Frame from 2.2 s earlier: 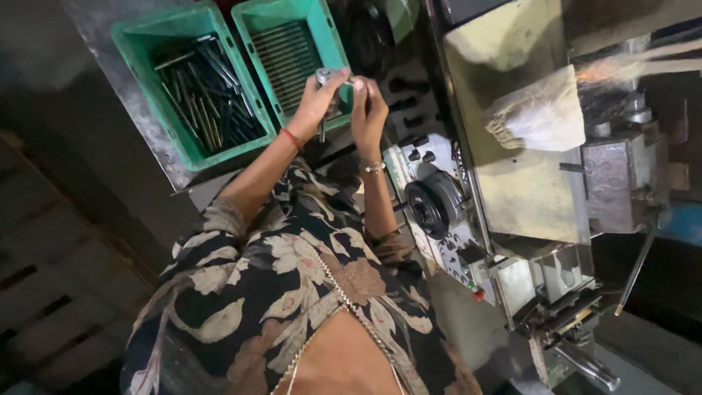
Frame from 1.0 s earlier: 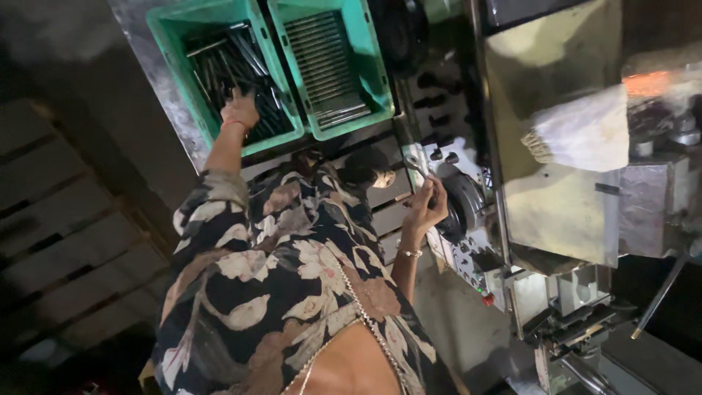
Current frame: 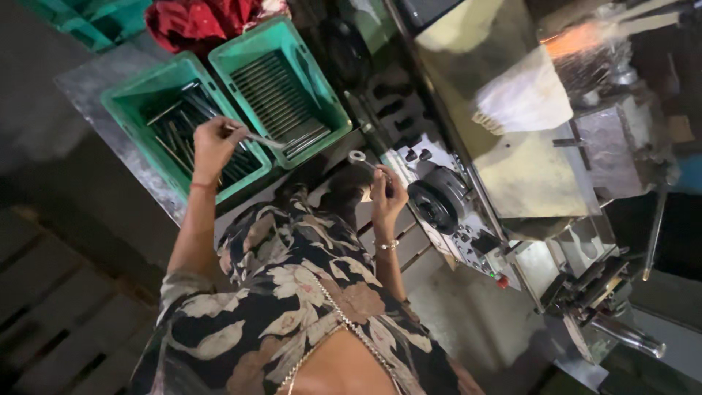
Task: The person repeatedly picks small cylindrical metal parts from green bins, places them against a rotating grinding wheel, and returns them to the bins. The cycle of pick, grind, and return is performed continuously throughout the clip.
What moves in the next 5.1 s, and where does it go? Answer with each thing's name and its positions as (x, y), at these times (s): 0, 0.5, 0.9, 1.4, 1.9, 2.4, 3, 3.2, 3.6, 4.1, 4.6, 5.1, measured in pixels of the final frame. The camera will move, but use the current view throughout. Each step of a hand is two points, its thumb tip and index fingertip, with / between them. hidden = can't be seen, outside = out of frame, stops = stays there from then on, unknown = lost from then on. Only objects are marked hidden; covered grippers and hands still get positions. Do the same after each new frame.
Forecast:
steel rod: hidden hidden hidden hidden hidden hidden hidden hidden hidden hidden (573, 32) (560, 38)
steel rod: (254, 137) (348, 136) (367, 139) (371, 146) (370, 131) (387, 148) (407, 149) (415, 150) (441, 136) (510, 97) (509, 69) (512, 64)
ring-shaped metal drive clamp: (362, 160) (383, 131) (391, 142) (391, 153) (392, 137) (409, 156) (436, 158) (445, 158) (485, 139) (583, 69) (588, 51) (593, 33)
long metal tailstock lever: (655, 233) (655, 233) (655, 233) (655, 233) (655, 233) (655, 233) (655, 233) (655, 233) (655, 233) (664, 209) (625, 226) (620, 227)
left hand: (249, 131)/(243, 126) (364, 138)/(367, 130) (385, 151)/(394, 128) (397, 162)/(398, 143) (403, 147)/(395, 142) (422, 170)/(416, 158) (440, 168)/(436, 166) (453, 170)/(449, 165) (501, 151)/(495, 146) (596, 72)/(585, 70) (578, 29)/(578, 18) (576, 31)/(573, 18)
right hand: (379, 172)/(378, 166) (403, 150)/(399, 142) (405, 167)/(405, 159) (417, 175)/(405, 168) (405, 165)/(406, 167) (415, 184)/(422, 179) (427, 196)/(419, 203) (436, 198)/(429, 205) (484, 177)/(469, 187) (653, 213)/(650, 218) (635, 262)/(616, 270) (627, 269)/(607, 277)

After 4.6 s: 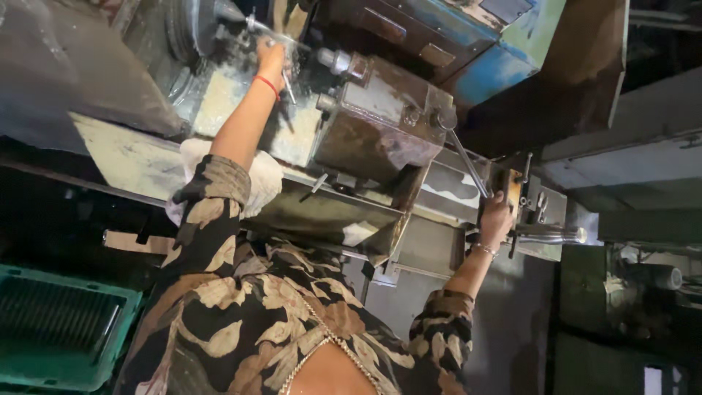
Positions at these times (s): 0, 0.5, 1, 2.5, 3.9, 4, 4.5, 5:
steel rod: (281, 38) (278, 49) (298, 44) hidden (86, 276) (74, 279) (57, 318) (77, 289)
steel rod: (286, 83) (286, 75) (305, 45) (297, 43) hidden hidden hidden hidden
ring-shaped metal drive clamp: (293, 59) (287, 37) (282, 15) hidden hidden hidden hidden hidden
ring-shaped metal drive clamp: (251, 25) (248, 27) (266, 16) hidden (87, 281) (74, 283) (57, 319) (35, 298)
long metal tailstock lever: (468, 162) (465, 166) (469, 165) (476, 175) stops
left hand: (281, 35)/(274, 23) (284, 35)/(274, 24) (302, 25)/(285, 7) unknown
right hand: (499, 187)/(494, 199) (500, 194)/(495, 207) (512, 189)/(503, 199) (422, 266)/(423, 277) (120, 254)/(116, 265) (113, 260)/(107, 272) (85, 288)/(80, 293) (70, 294)/(68, 282)

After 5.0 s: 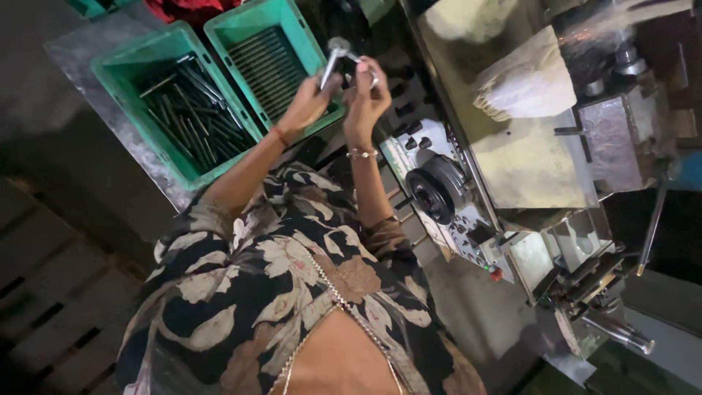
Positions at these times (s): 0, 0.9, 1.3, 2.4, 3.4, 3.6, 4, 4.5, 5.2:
steel rod: (328, 71) (300, 122) (300, 122) (300, 122) hidden hidden hidden hidden hidden
steel rod: hidden hidden hidden (234, 61) (365, 141) (367, 122) (372, 119) (390, 132) (424, 139)
ring-shaped metal drive clamp: (343, 49) (400, 143) (394, 151) (392, 138) (370, 142) (376, 124) (379, 120) (395, 135) (429, 145)
left hand: (341, 77)/(335, 87) (222, 152)/(222, 146) (222, 146)/(220, 137) (248, 56)/(247, 61) (370, 151)/(375, 129) (382, 137)/(382, 118) (393, 128)/(385, 126) (412, 148)/(404, 136) (438, 160)/(434, 150)
right hand: (365, 66)/(364, 58) (415, 161)/(410, 156) (410, 170)/(406, 165) (404, 156)/(402, 150) (390, 140)/(382, 150) (397, 133)/(387, 143) (390, 143)/(397, 140) (405, 161)/(406, 153) (425, 191)/(412, 190)

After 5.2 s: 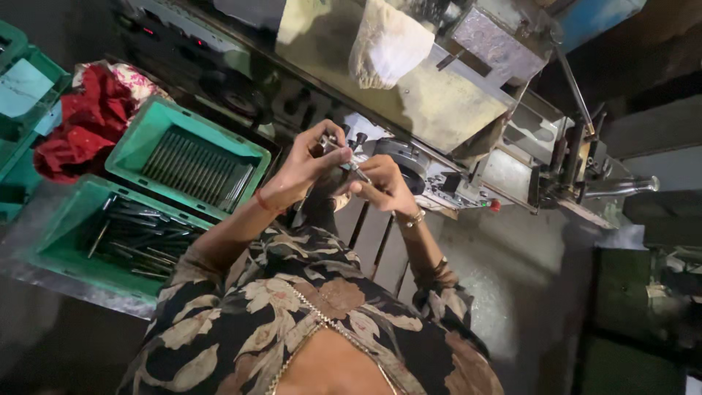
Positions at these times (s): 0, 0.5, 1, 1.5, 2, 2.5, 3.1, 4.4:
steel rod: (326, 145) (320, 150) (287, 119) (374, 45) (412, 8) (404, 11) (407, 5) outside
ring-shaped metal drive clamp: (333, 147) (328, 151) (297, 122) (400, 11) hidden hidden hidden outside
long metal tailstock lever: (576, 90) (576, 90) (576, 90) (571, 73) (557, 97) (555, 102) (555, 101) (563, 95)
left hand: (348, 154)/(341, 148) (342, 152)/(336, 148) (303, 123)/(295, 120) (409, 21)/(405, 23) outside outside outside outside
right hand: (354, 185)/(347, 190) (347, 182)/(350, 192) (385, 143)/(398, 154) (584, 103)/(571, 110) (588, 124)/(577, 139) (591, 132)/(576, 145) (585, 134)/(572, 147) (599, 128)/(583, 142)

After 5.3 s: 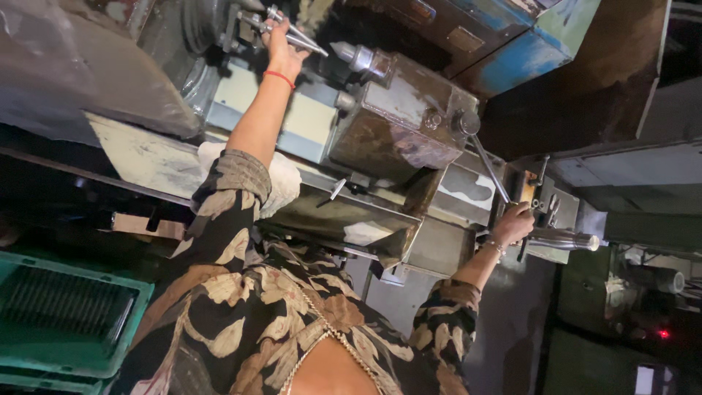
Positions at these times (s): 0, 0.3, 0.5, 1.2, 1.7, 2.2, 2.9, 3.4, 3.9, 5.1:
steel rod: (294, 41) (293, 40) (294, 37) (313, 32) (190, 174) (66, 275) (27, 342) (9, 343) (28, 332) (118, 327)
ring-shaped metal drive clamp: (260, 24) (260, 24) (263, 26) outside (199, 162) (83, 258) (50, 317) (32, 322) (41, 310) (192, 300)
ring-shaped metal drive clamp: (275, 14) (274, 14) (274, 14) (268, 20) (262, 25) (262, 25) hidden hidden hidden hidden
long metal tailstock lever: (490, 168) (490, 169) (486, 170) (494, 183) stops
left hand: (287, 5)/outside (290, 4)/(275, 1) (288, 5)/(273, 4) (324, 2)/(318, 15) (225, 167)/(212, 171) (91, 237)/(97, 261) (55, 294)/(59, 314) (37, 295)/(43, 315) (50, 291)/(69, 293) (50, 353)/(60, 355)
right hand: (532, 197)/(518, 207) (528, 197)/(517, 207) (521, 200)/(515, 213) (412, 273)/(397, 279) (388, 262)/(377, 270) (157, 249)/(158, 261) (82, 287)/(77, 293) (52, 320)/(55, 305) (52, 312)/(50, 299) (212, 307)/(215, 298)

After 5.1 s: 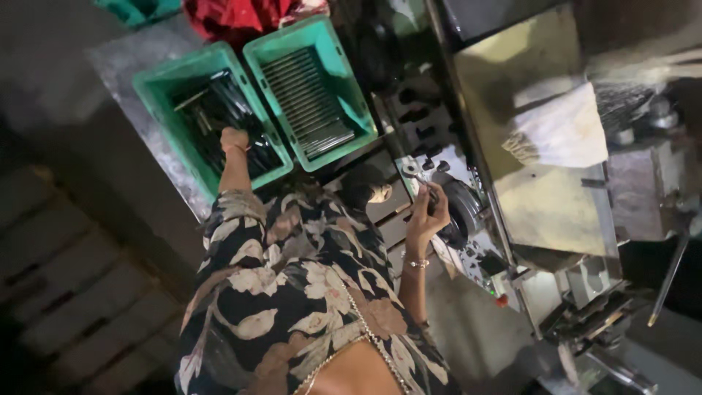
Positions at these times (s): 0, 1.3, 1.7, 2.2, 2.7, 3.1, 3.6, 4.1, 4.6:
steel rod: hidden (407, 140) (411, 161) (415, 160) (433, 186) (444, 170) (475, 170) (555, 171) (588, 105)
ring-shaped metal drive clamp: (412, 171) (415, 143) (413, 161) (422, 164) (436, 189) (448, 176) (480, 178) (560, 173) hidden
long metal tailstock lever: (668, 279) (668, 279) (668, 279) (668, 279) (668, 279) (668, 279) (668, 279) (668, 279) (638, 270)
left hand: (246, 120)/(241, 127) (416, 155)/(419, 135) (424, 177)/(424, 163) (429, 175)/(426, 167) (447, 202)/(444, 192) (457, 186)/(452, 182) (486, 184)/(479, 180) (564, 188)/(558, 182) (641, 73)/(623, 59)
right hand: (424, 188)/(428, 183) (433, 169)/(429, 162) (434, 173)/(414, 183) (425, 188)/(435, 186) (440, 211)/(444, 207) (442, 203)/(438, 201) (478, 207)/(466, 214) (535, 205)/(531, 212) (655, 299)/(642, 310)

